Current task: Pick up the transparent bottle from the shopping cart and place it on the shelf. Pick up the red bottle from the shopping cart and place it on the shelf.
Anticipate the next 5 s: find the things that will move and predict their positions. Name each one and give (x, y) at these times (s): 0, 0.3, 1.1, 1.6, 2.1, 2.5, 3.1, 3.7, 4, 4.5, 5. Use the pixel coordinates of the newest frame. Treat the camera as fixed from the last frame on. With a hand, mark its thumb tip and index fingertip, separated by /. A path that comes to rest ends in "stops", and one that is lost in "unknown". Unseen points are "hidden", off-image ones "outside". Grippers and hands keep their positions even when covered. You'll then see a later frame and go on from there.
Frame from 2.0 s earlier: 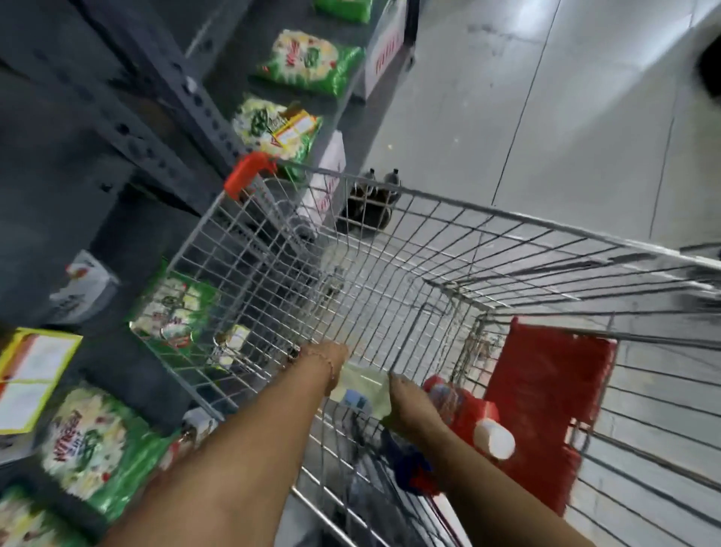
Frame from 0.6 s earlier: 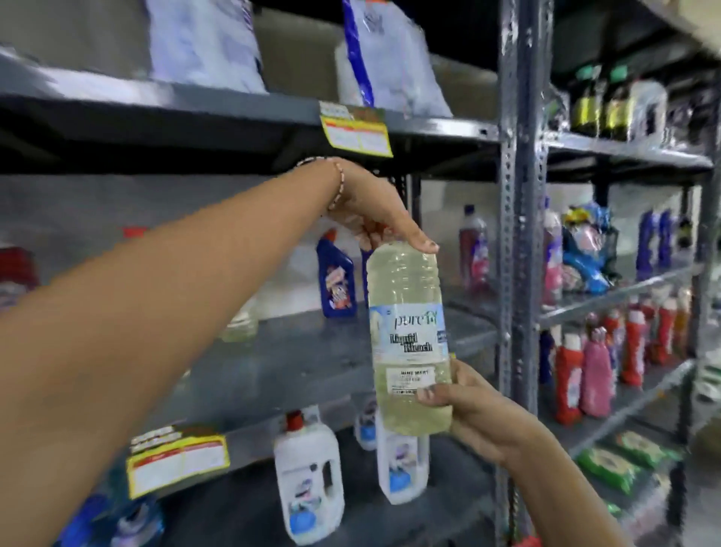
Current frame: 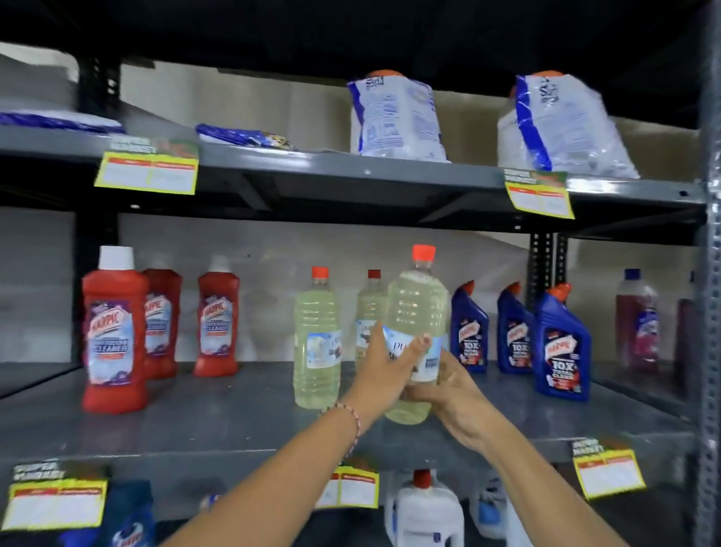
transparent bleach bottle: (415, 336) (392, 342) stops
red Harpic bottle: hidden hidden hidden hidden hidden outside (701, 415) (336, 319) (223, 341) (212, 333) (206, 322)
left hand: (429, 336)/(415, 323) (399, 386)/(377, 343) (572, 539)/(571, 494) outside unknown
right hand: (399, 403)/(401, 357) (395, 406)/(388, 365) outside unknown

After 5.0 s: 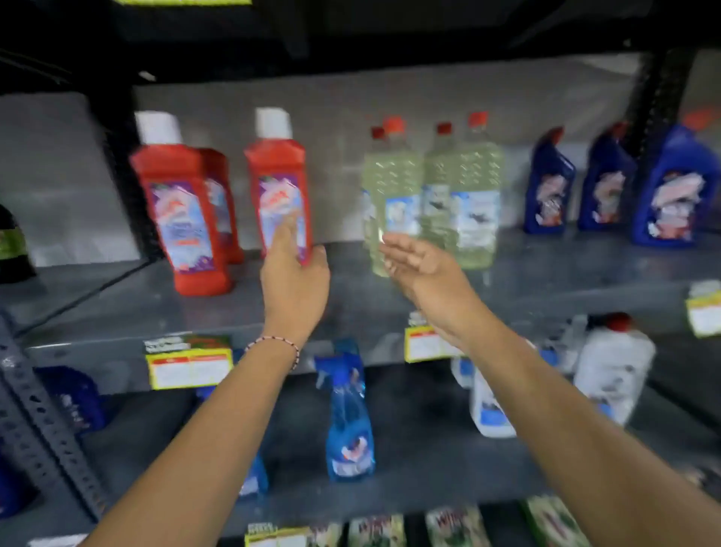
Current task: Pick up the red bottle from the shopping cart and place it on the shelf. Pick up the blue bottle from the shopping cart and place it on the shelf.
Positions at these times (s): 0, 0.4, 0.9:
left hand: (313, 250)/(295, 215) outside outside
right hand: (388, 267)/(385, 240) outside outside

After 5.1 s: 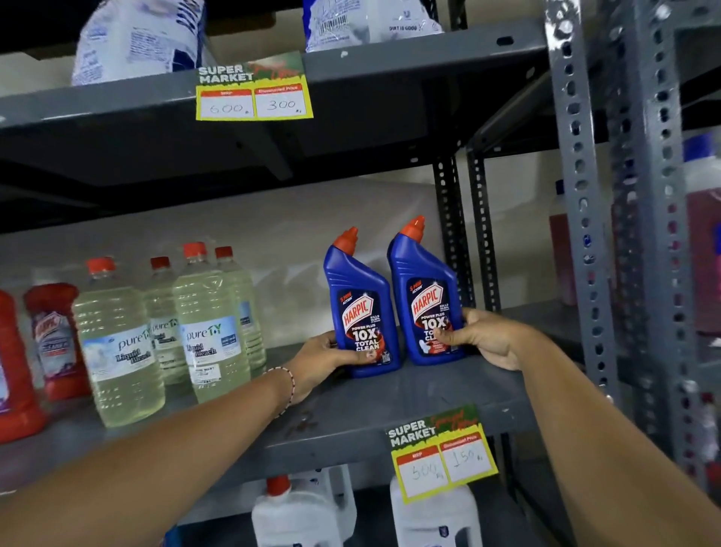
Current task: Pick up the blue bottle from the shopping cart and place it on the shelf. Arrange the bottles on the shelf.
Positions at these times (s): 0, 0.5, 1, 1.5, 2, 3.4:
transparent bleach bottle: (210, 327) (210, 327) (212, 328) (217, 329) (220, 330) (139, 339)
red Harpic bottle: (9, 367) (9, 367) (9, 367) (9, 367) (9, 367) (21, 356)
blue Harpic bottle: (426, 297) (425, 297) (398, 296) (398, 296) (398, 296) hidden
left hand: (375, 360)/(368, 342) (306, 392)/(295, 356) (145, 384)/(107, 358) (119, 408)/(147, 364) (122, 405)/(148, 362) outside
right hand: (433, 340)/(428, 322) (429, 314)/(435, 312) (177, 395)/(223, 356) (156, 400)/(221, 367) (157, 395)/(227, 363) outside/(5, 402)

